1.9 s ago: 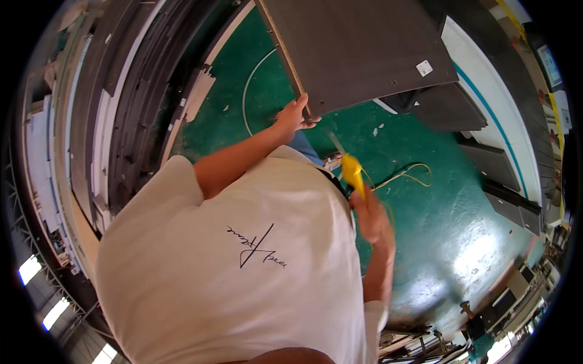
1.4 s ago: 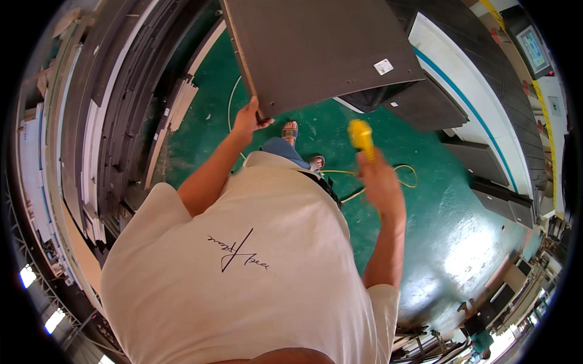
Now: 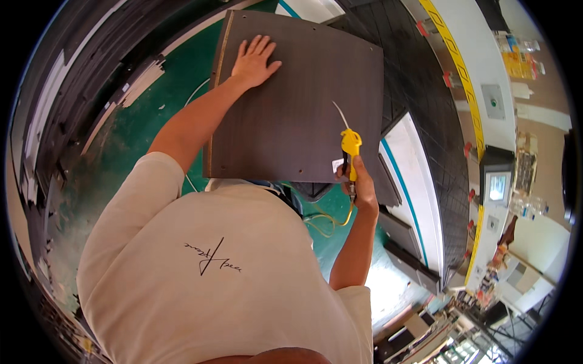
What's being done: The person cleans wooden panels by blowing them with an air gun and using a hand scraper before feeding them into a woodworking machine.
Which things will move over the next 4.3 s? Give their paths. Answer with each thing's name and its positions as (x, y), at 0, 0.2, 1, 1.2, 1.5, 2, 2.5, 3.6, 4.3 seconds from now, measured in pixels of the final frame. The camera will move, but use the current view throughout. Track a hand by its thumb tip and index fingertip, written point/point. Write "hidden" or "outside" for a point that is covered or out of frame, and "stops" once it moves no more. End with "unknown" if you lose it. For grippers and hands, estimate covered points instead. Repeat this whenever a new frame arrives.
yellow air blow gun: (351, 145) (351, 99) (371, 69) (387, 75) (329, 52) (268, 50) (296, 151) (370, 222) (290, 239)
left hand: (277, 63)/(272, 43) (267, 62)/(258, 43) (269, 68)/(260, 49) (268, 68)/(259, 50) (262, 73)/(259, 56) (209, 106)/(202, 102) (220, 180)/(202, 156) (233, 166)/(257, 153) (244, 182)/(271, 169)
right hand: (360, 154)/(346, 167) (361, 108)/(350, 114) (372, 73)/(362, 75) (388, 79)/(378, 80) (336, 57)/(328, 63) (274, 57)/(266, 62) (312, 151)/(314, 162) (370, 231)/(354, 231) (299, 242)/(290, 251)

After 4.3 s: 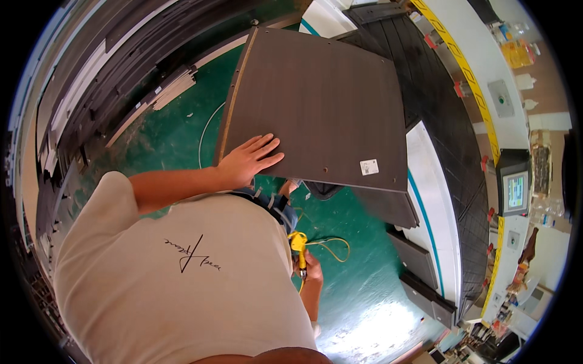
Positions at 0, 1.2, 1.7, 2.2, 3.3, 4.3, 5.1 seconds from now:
dark brown wooden panel: (317, 107) (317, 107) (317, 107) (317, 107) (314, 110) (341, 119) (343, 124)
yellow air blow gun: (298, 243) hidden (354, 197) (286, 123) (229, 142) (260, 115) (262, 115)
metal trimming pliers: hidden hidden hidden hidden (516, 168) (263, 185) (266, 186)
left hand: (255, 167)/(282, 155) (244, 163)/(274, 143) (248, 164)/(270, 154) (297, 148)/(303, 147) (245, 149)/(233, 154) (267, 129)/(266, 129) (269, 129)/(269, 129)
right hand: (307, 248)/(297, 256) (330, 135)/(318, 140) (362, 203)/(347, 207) (319, 153)/(321, 133) (521, 161)/(518, 158) (254, 189)/(258, 191) (254, 188)/(259, 191)

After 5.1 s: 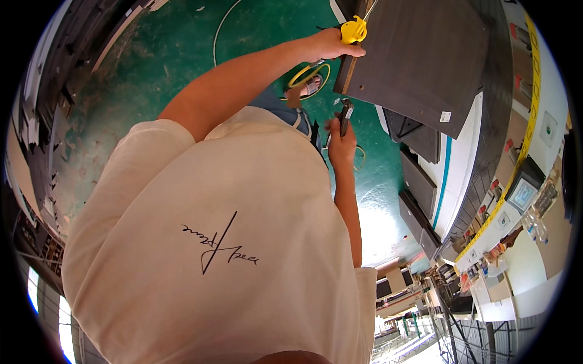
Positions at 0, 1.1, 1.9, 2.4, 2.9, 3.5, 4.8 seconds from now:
dark brown wooden panel: (414, 56) (398, 66) (393, 59) (385, 44) (377, 47) (368, 54) (383, 44)
yellow air blow gun: (353, 32) (327, 89) (305, 95) (355, 132) (331, 46) outside outside
metal trimming pliers: (345, 117) (350, 175) (393, 193) (345, 195) (341, 168) (349, 169) (346, 182)
left hand: (364, 55)/(356, 50) (338, 112)/(327, 111) (311, 119)/(306, 114) (360, 154)/(356, 148) (347, 68)/(337, 67) (329, 10)/(320, 14) outside
right hand: (333, 119)/(333, 120) (359, 173)/(349, 166) (401, 189)/(397, 181) (340, 189)/(338, 188) (334, 164)/(329, 160) (341, 161)/(333, 167) (348, 179)/(337, 176)

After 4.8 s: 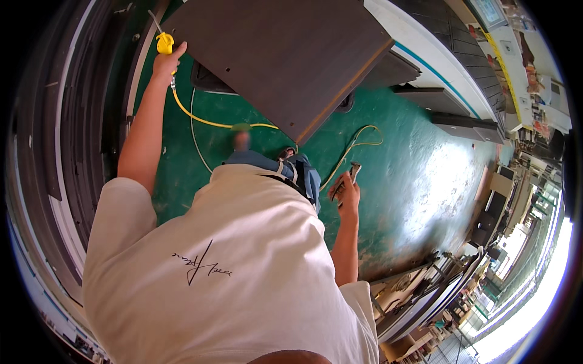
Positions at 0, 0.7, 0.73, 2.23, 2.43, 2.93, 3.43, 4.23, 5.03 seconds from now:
dark brown wooden panel: (282, 50) (279, 32) (278, 32) (294, 10) (293, 5) (277, 6) (262, 26) (282, 40) (316, 43)
yellow air blow gun: (165, 45) (164, 67) (163, 75) (262, 131) (261, 133) (271, 145) (280, 131) (238, 162) (266, 139)
metal trimming pliers: (351, 176) (486, 13) (490, 9) hidden hidden hidden hidden hidden hidden
thin metal scraper blade: hidden hidden hidden outside (215, 5) outside (180, 4) (256, 54) (337, 77)
left hand: (187, 43)/(178, 55) (182, 68)/(166, 75) (182, 75)/(167, 82) (287, 132)/(267, 133) (289, 131)/(273, 133) (291, 133)/(278, 143) (294, 121)/(290, 133) (251, 151)/(251, 152) (287, 135)/(278, 141)
right hand: (349, 172)/(341, 177) (489, 18)/(483, 21) (491, 14)/(487, 15) outside (222, 1)/(222, 1) outside (183, 4)/(186, 1) (255, 62)/(255, 62) (335, 79)/(336, 79)

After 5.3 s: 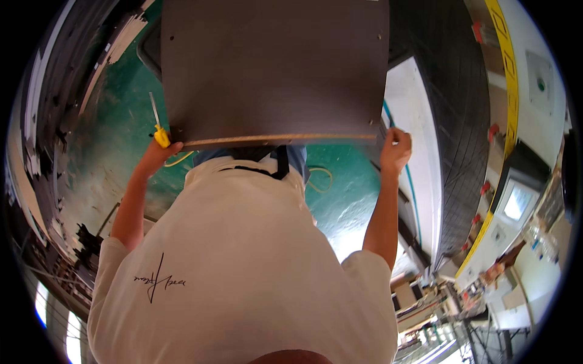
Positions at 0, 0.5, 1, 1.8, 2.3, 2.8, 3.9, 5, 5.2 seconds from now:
dark brown wooden panel: (275, 64) (280, 39) (276, 40) (266, 52) (155, 224) outside (266, 45) stops
yellow air blow gun: (161, 137) (158, 157) (159, 157) (154, 105) (21, 201) hidden (117, 52) (139, 160) (127, 154)
thin metal scraper blade: (390, 135) (376, 0) outside (379, 140) (462, 312) (494, 58) hidden hidden (150, 129)
left hand: (181, 144)/(175, 140) (178, 150)/(175, 151) (179, 150)/(176, 152) (168, 115)/(163, 98) (42, 188)/(50, 170) unknown
right hand: (387, 131)/(389, 130) (380, 4)/(380, 5) outside (379, 139)/(379, 135) (471, 318)/(480, 299) (504, 66)/(499, 47) outside (151, 88)/(155, 90) (153, 139)/(155, 139)

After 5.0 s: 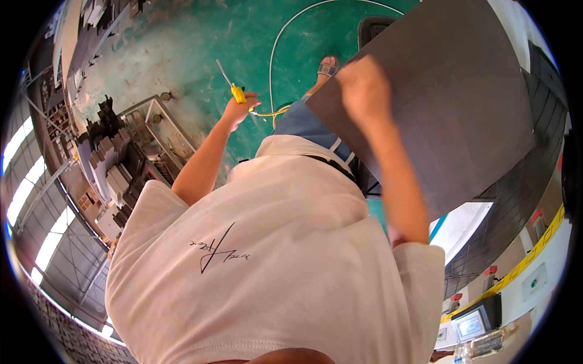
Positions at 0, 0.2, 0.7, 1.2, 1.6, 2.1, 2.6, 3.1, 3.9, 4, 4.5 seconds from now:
yellow air blow gun: (238, 94) (230, 80) (255, 33) (249, 49) (234, 47) (242, 73) (329, 151) (347, 164) (400, 119) (393, 162) (442, 154)
thin metal scraper blade: hidden (306, 101) (326, 102) (347, 103) (296, 129) (362, 138) (412, 240) (440, 202) (514, 305) (519, 323) hidden
left hand: (256, 100)/(255, 94) (241, 87)/(236, 77) (252, 40)/(249, 29) (245, 58)/(241, 48) (237, 56)/(232, 45) (243, 86)/(232, 75) (327, 159)/(338, 142) (349, 174)/(350, 156) (397, 139)/(375, 127) (394, 169)/(385, 154) (443, 179)/(435, 160)
right hand: (346, 71)/(347, 75) (303, 114)/(305, 115) (375, 152)/(377, 155) (341, 97)/(344, 93) (297, 136)/(296, 133) (358, 143)/(362, 144) (419, 238)/(421, 237) (438, 211)/(438, 209) (510, 306)/(511, 305) (515, 323)/(516, 324) (499, 233)/(519, 237)

